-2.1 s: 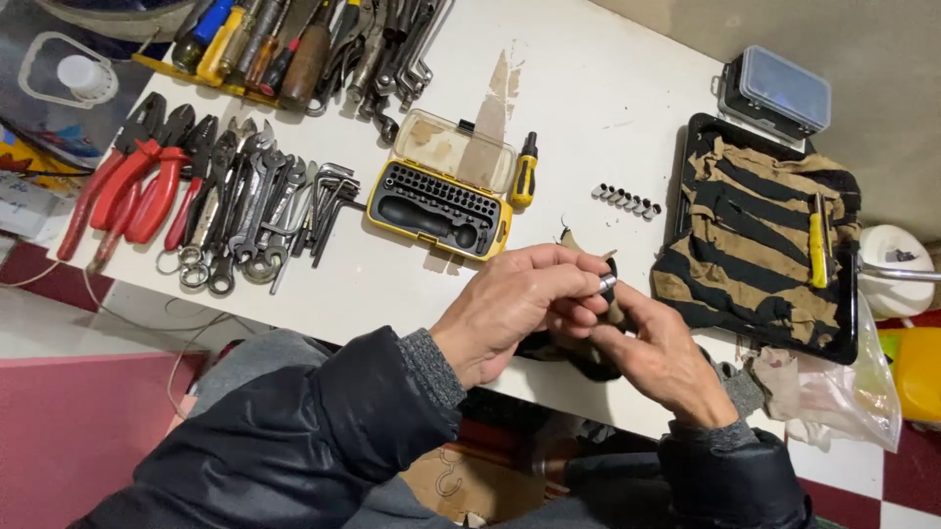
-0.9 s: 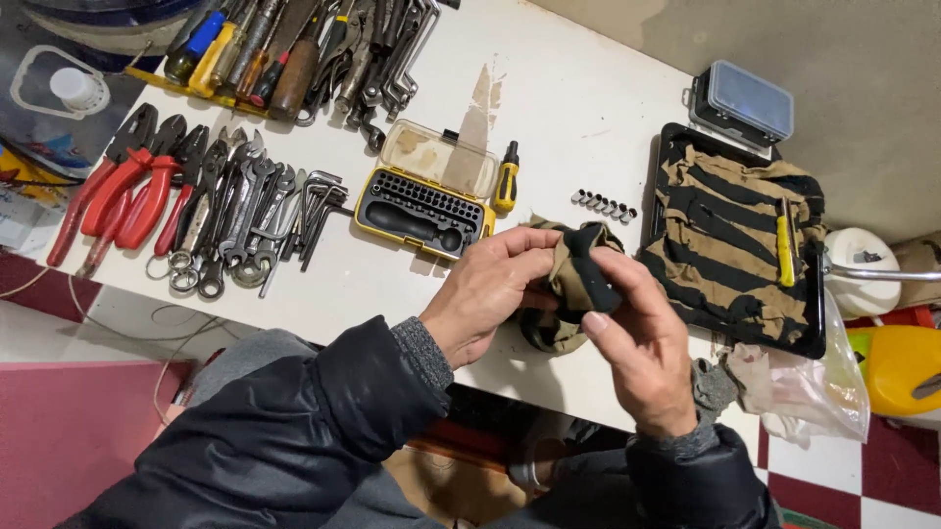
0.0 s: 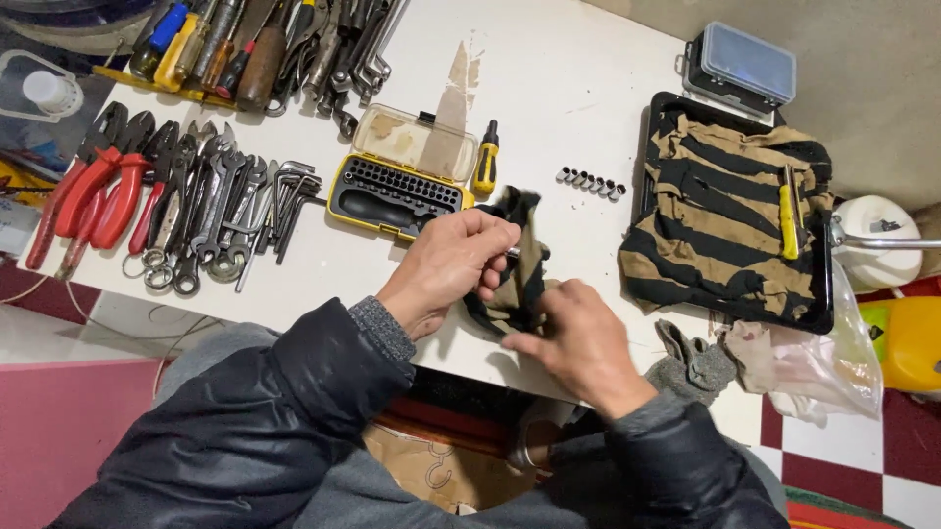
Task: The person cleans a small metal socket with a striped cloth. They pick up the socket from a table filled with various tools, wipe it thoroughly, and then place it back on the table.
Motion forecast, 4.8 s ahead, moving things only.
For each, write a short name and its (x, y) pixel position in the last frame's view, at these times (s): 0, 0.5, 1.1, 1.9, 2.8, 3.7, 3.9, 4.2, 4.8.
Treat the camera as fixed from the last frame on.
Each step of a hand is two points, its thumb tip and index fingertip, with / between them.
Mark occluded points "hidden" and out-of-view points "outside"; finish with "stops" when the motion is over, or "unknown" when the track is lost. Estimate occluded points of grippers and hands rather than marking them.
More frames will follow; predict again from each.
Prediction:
black and tan striped wiping cloth: (512, 272) (536, 267) (570, 307) (544, 316) (556, 323) (558, 333) (541, 333) (563, 331) (562, 313)
small metal socket: (513, 253) (522, 257) (534, 264) hidden hidden hidden hidden hidden hidden
left hand: (513, 238)/(516, 245) (506, 308)/(507, 289) (536, 251)/(539, 258) (550, 256)/(547, 270) (558, 277)/(559, 281) (552, 284)/(553, 289) (546, 293)/(553, 298) (559, 290)/(559, 291) (556, 273)/(568, 265)
right hand: (502, 342)/(538, 317) (579, 293)/(578, 302) (644, 265)/(634, 275) (558, 294)/(560, 274) (571, 294)/(576, 292) (571, 304)/(576, 305) (562, 305)/(555, 302) (577, 293)/(579, 288) (588, 275)/(588, 264)

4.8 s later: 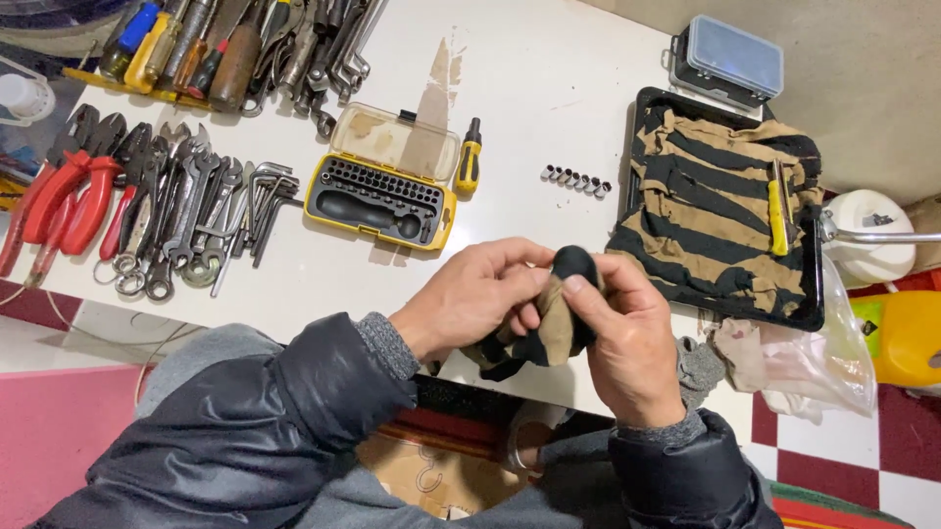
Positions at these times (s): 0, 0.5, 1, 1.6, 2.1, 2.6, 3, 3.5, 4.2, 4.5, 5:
black and tan striped wiping cloth: (550, 314) (533, 314) (548, 316) (555, 327) (549, 323) (570, 302) (542, 314) (516, 309) (519, 302) (519, 303) (517, 313)
small metal socket: hidden hidden hidden hidden hidden (538, 257) hidden hidden hidden (540, 169) (543, 172)
left hand: (543, 274)/(556, 266) (541, 265)/(546, 266) (539, 277)/(548, 276) (545, 287)/(552, 283) (555, 281)/(557, 271) (532, 242)/(534, 249) (532, 200)/(517, 204) (530, 177)/(515, 178) (529, 163)/(522, 169) (510, 170)/(519, 174) (343, 136)/(337, 130)
right hand: (576, 275)/(575, 264) (560, 286)/(561, 264) (564, 288)/(569, 272) (564, 292)/(572, 290) (571, 289)/(577, 281) (615, 266)/(626, 256) (628, 303)/(617, 298) (549, 329)/(540, 334) (554, 352)/(539, 342) (566, 341)/(538, 338) (573, 325)/(565, 327)

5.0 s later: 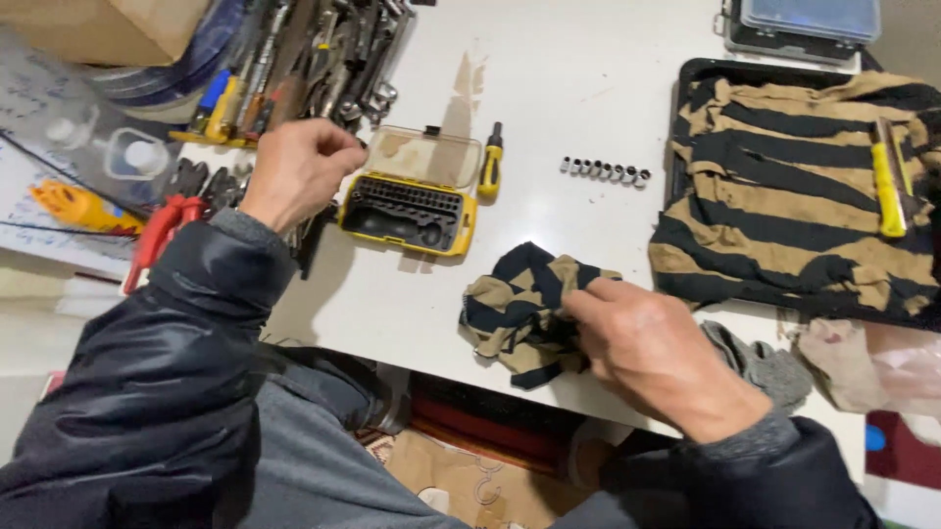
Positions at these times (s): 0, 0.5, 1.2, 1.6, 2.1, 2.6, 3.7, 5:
black and tan striped wiping cloth: (532, 312) (514, 319) (514, 321) (509, 323) (513, 323) stops
left hand: (361, 154)/(358, 149) (355, 202)/(349, 189) (364, 199)/(354, 188) (360, 193)/(351, 195) (357, 188)/(348, 197) (360, 184)/(349, 199) (365, 198)/(358, 197) (366, 190)/(363, 198)
right hand: (590, 322)/(581, 325) (599, 321)/(590, 322) (598, 322)/(589, 321) (593, 319)/(585, 321) (597, 324)/(587, 319) (598, 324)/(592, 326) (462, 301)/(444, 257) (389, 252)/(378, 228)

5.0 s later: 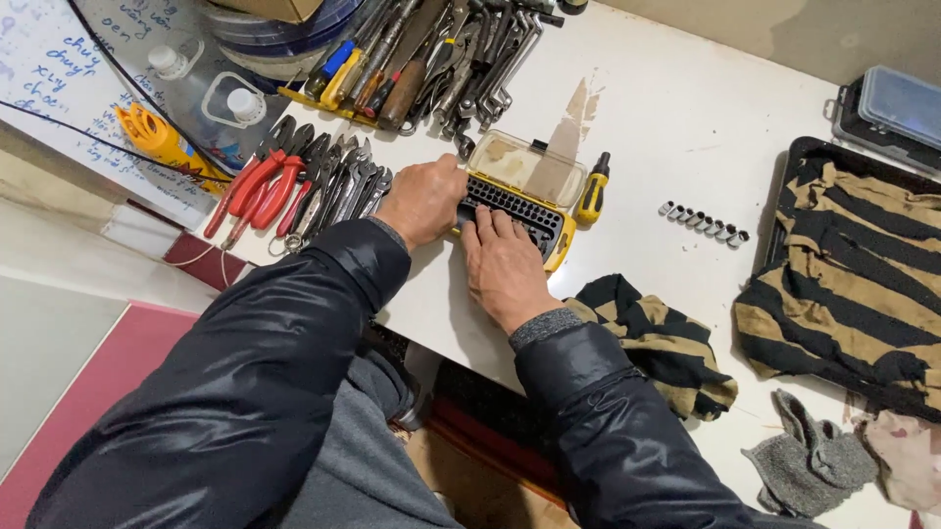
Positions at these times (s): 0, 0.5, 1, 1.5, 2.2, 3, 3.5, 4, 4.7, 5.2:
black and tan striped wiping cloth: (653, 341) (653, 341) (653, 341) (653, 341) (682, 362) (704, 379) (703, 376) (703, 372) (695, 368) (692, 377)
small metal socket: hidden hidden (508, 169) (602, 188) (686, 310) (712, 304) hidden hidden hidden hidden
left hand: (460, 186)/(454, 193) (467, 188)/(461, 195) (502, 160)/(499, 172) (595, 183)/(595, 192) (686, 298)/(680, 295) (713, 290)/(708, 295) (709, 302)/(706, 308) (702, 304)/(695, 309) (672, 310)/(671, 321) (674, 313)/(672, 324)
right hand: (475, 251)/(467, 225) (475, 251)/(469, 226) (476, 252)/(470, 228) (628, 352)/(654, 298) (777, 316)/(757, 324) (749, 344)/(761, 318) (725, 337)/(746, 308) (730, 311)/(720, 299) (704, 323)/(695, 299) (696, 338)/(689, 317)

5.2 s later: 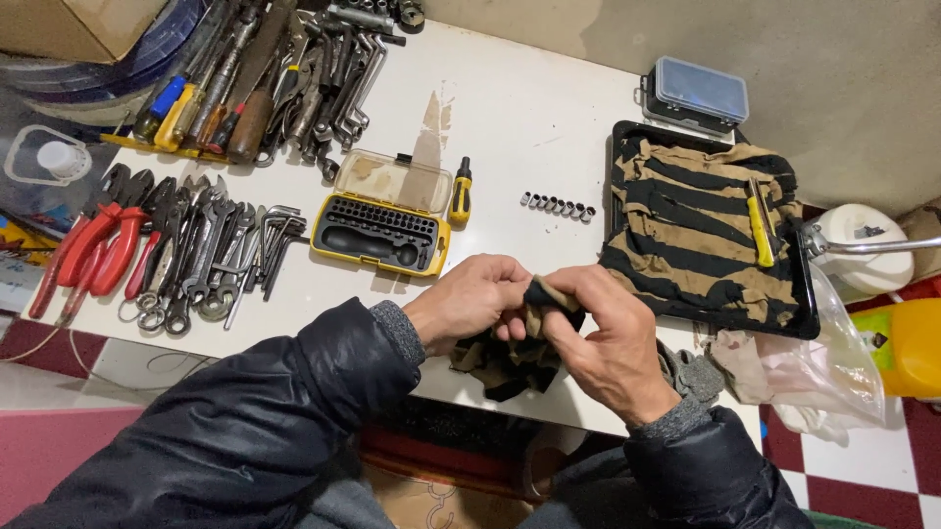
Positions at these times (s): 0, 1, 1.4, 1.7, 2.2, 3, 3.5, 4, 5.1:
left hand: (532, 288)/(536, 298) (514, 290)/(520, 299) (518, 290)/(521, 305) (515, 294)/(522, 306) (516, 284)/(519, 298) (522, 277)/(529, 280) (527, 283)/(531, 289) (525, 279)/(531, 279) (522, 288)/(537, 290)
right hand: (549, 305)/(537, 288) (539, 300)/(536, 291) (537, 301)/(529, 280) (551, 299)/(541, 289) (541, 294)/(545, 277) (549, 279)/(547, 265) (546, 288)/(547, 269) (535, 293)/(532, 274) (540, 292)/(551, 294)

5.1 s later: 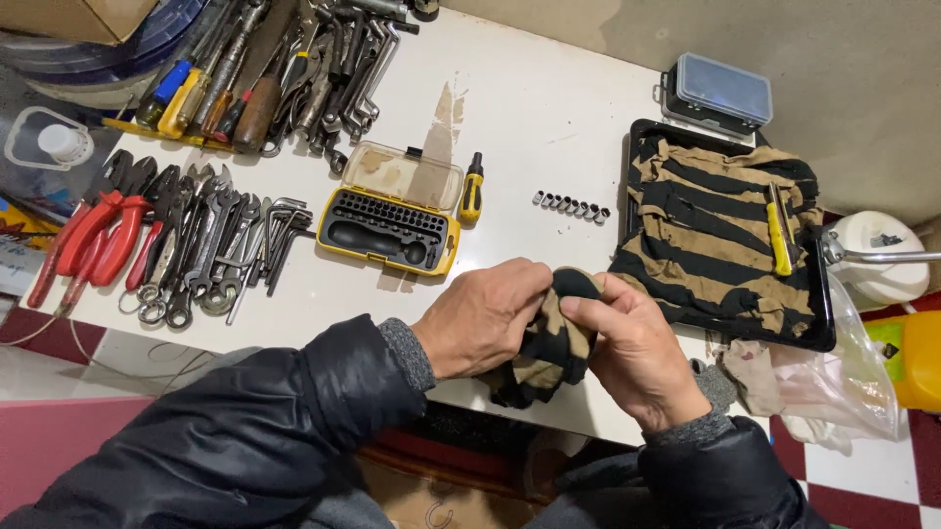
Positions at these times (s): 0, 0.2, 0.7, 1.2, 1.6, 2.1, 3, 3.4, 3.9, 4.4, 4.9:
black and tan striped wiping cloth: (550, 338) (534, 341) (552, 337) (543, 335) (548, 336) (547, 332) (549, 334) (530, 337) (534, 342) (551, 336) (536, 339)
left hand: (537, 293)/(553, 295) (538, 297)/(548, 306) (544, 292)/(551, 294) (535, 294)/(543, 305) (535, 293)/(542, 291) (537, 292)/(540, 301) (539, 285)/(538, 293) (524, 304)/(533, 316) (531, 286)/(538, 299) (538, 286)/(541, 293) (534, 281)/(533, 298)
right hand: (556, 299)/(567, 301) (553, 324)/(564, 318) (563, 300)/(573, 301) (554, 308)/(566, 313) (555, 297)/(565, 297) (563, 303)/(574, 305) (562, 298)/(570, 299) (548, 317)/(556, 328) (552, 314)/(560, 315) (564, 301)/(575, 304) (567, 306)/(577, 305)

